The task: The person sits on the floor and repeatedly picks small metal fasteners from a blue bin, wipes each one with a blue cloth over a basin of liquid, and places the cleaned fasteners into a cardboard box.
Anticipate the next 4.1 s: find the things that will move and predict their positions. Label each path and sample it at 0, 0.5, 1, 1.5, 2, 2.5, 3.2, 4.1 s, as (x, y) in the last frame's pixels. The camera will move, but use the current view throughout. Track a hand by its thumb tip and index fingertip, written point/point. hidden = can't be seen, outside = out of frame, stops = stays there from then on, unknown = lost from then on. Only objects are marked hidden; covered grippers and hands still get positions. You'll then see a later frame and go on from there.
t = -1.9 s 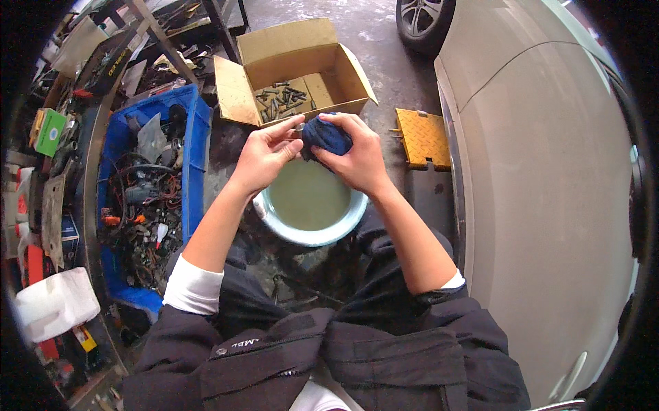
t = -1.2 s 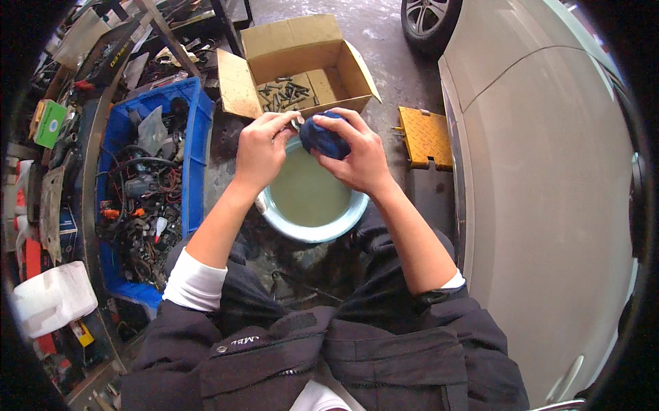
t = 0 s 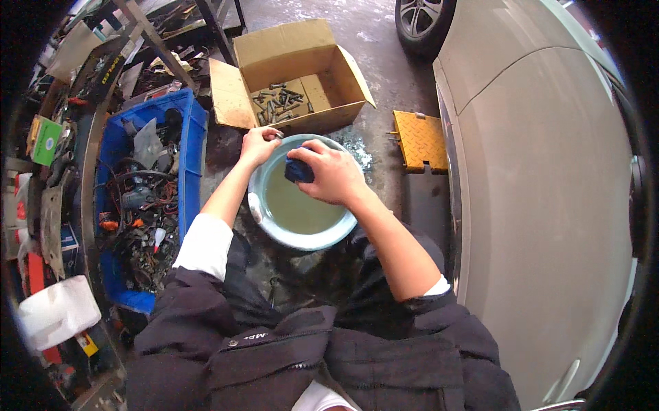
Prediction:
blue cloth: (299, 171) (305, 177) (280, 179) (259, 205) (249, 207) (250, 208) (244, 202) (306, 137)
small metal bolt: (277, 136) (285, 112) hidden hidden hidden hidden hidden hidden
metal flange bolt: hidden hidden hidden hidden hidden hidden (161, 245) (280, 130)
left hand: (280, 141)/(278, 133) (286, 114)/(284, 107) (251, 126)/(250, 119) (169, 265)/(165, 259) (175, 258)/(171, 248) (179, 249)/(176, 240) (171, 238)/(165, 235) (281, 133)/(279, 122)
right hand: (302, 185)/(292, 156) (308, 194)/(297, 162) (285, 193)/(273, 163) (267, 216)/(247, 191) (259, 217)/(237, 194) (259, 218)/(238, 196) (254, 213)/(235, 187) (301, 147)/(305, 116)

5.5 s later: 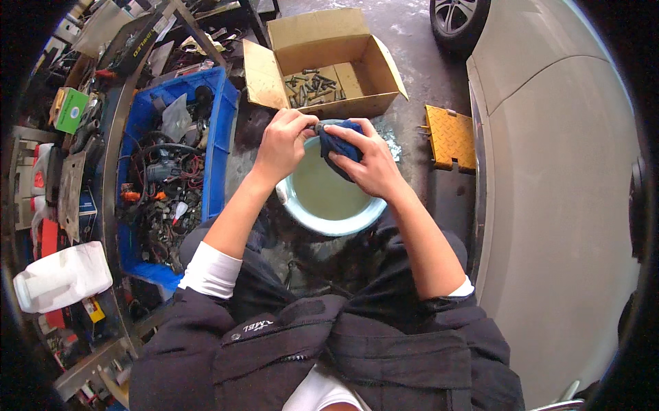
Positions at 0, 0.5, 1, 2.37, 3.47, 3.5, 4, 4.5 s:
blue cloth: (340, 145) (332, 153) (340, 139) (348, 124) (350, 125) (351, 126) (350, 122) (352, 127)
metal flange bolt: (315, 128) (317, 129) (316, 133) (324, 126) (312, 128) (319, 125) (323, 124) (321, 116)
left hand: (308, 132)/(314, 121) (309, 134)/(314, 124) (312, 140)/(318, 128) (322, 123)/(322, 120) (323, 127)/(323, 121) (323, 129)/(324, 120) (323, 113)/(318, 126) (324, 126)/(326, 118)
right hand: (333, 158)/(328, 129) (326, 150)/(327, 129) (333, 157)/(325, 134) (332, 139)/(334, 117) (327, 138)/(338, 118) (329, 137)/(339, 117) (329, 137)/(337, 115) (331, 134)/(343, 113)

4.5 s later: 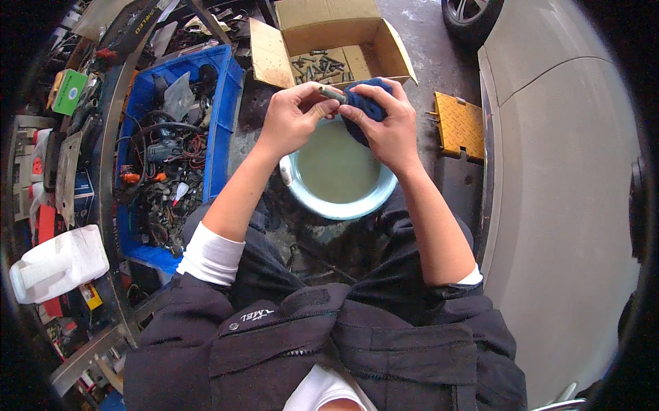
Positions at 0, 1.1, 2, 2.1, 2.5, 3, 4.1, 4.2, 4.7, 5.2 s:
blue cloth: (364, 106) (367, 101) (364, 113) (362, 119) (361, 119) (365, 117) (370, 116) (382, 111) (369, 118) (360, 123)
metal flange bolt: (332, 94) (327, 92) (341, 104) (339, 110) (335, 116) (337, 107) (344, 110) (347, 109) (350, 114) (344, 114)
left hand: (335, 103)/(337, 96) (338, 96)/(336, 93) (332, 111)/(337, 98) (332, 111)/(338, 99) (332, 124)/(338, 115) (331, 115)/(335, 104) (339, 116)/(342, 102) (339, 115)/(341, 103) (346, 124)/(347, 113) (340, 117)/(341, 120)
right hand: (342, 112)/(356, 91) (342, 109)/(351, 94) (349, 113)/(354, 95) (349, 117)/(352, 101) (347, 122)/(351, 104) (359, 97)/(365, 91) (364, 133)/(378, 85) (370, 131)/(394, 78) (353, 137)/(366, 95) (357, 134)/(358, 103)

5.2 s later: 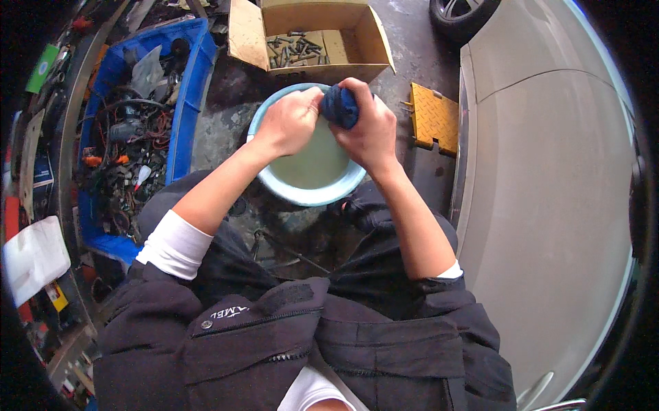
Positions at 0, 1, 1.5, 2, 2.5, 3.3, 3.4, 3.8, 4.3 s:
blue cloth: (339, 106) (345, 100) (338, 107) (343, 103) (338, 106) (350, 109) (349, 107) (359, 102) (353, 105)
left hand: (318, 98)/(317, 102) (303, 91)/(296, 92) (321, 94)/(311, 91) (324, 99)/(320, 98) (318, 94)/(319, 84) (324, 111)/(335, 84) (327, 111)/(331, 88) (331, 106)/(319, 91) (332, 113)/(329, 88)
right hand: (334, 117)/(340, 85) (348, 113)/(345, 77) (324, 127)/(347, 75) (325, 120)/(345, 82) (333, 127)/(338, 87) (330, 118)/(343, 86) (330, 119)/(345, 84) (342, 115)/(371, 64) (334, 124)/(348, 79)

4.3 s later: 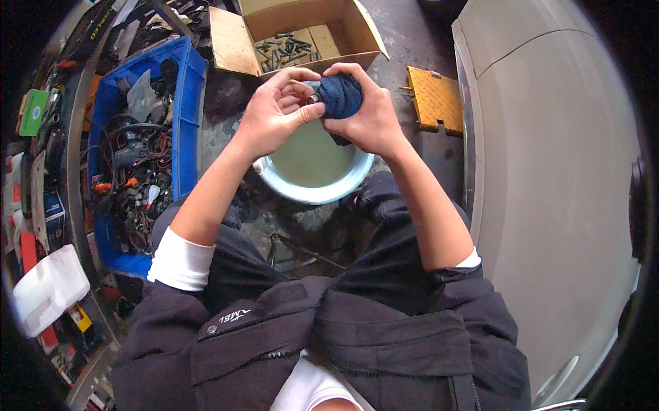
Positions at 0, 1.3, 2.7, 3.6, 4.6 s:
metal flange bolt: (313, 99) (318, 100) (304, 84) (315, 99) (321, 93)
left hand: (319, 109)/(313, 84) (312, 93)/(309, 111) (316, 98)/(314, 74) (315, 105)/(313, 91) (316, 104)/(316, 84)
right hand: (323, 120)/(330, 72) (327, 116)/(333, 83) (317, 123)/(324, 81) (323, 104)/(330, 78) (324, 109)/(325, 79)

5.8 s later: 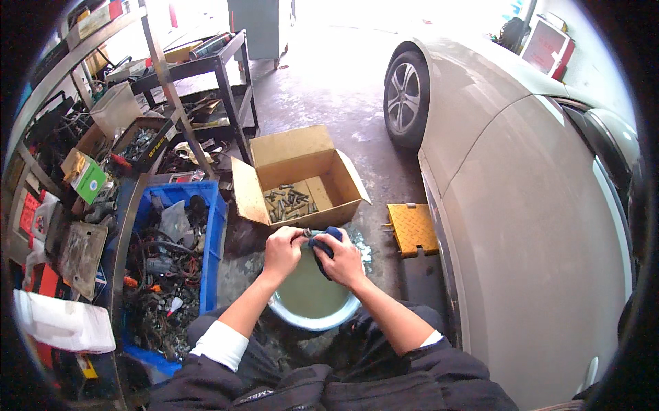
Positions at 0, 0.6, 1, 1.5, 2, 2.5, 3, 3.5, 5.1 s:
blue cloth: (326, 245) (328, 240) (331, 237) (329, 244) (328, 250) (328, 253) (330, 259) (319, 249) (328, 257)
metal flange bolt: (310, 233) (311, 243) (312, 244) (310, 243) (311, 243) (311, 240) (314, 246) (307, 258) (313, 246)
left hand: (304, 240)/(304, 234) (309, 248)/(307, 242) (313, 249)/(310, 246) (309, 248)/(307, 242) (310, 248)/(308, 243) (311, 246)/(309, 243) (308, 249)/(312, 243) (306, 260)/(307, 255) (305, 252)/(311, 243)
right hand: (318, 247)/(319, 235) (317, 245)/(320, 232) (317, 248)/(321, 237) (317, 245)/(322, 235) (317, 245)/(320, 237) (317, 243)/(319, 236) (317, 250)/(320, 244) (315, 263)/(315, 250) (316, 249)/(321, 243)

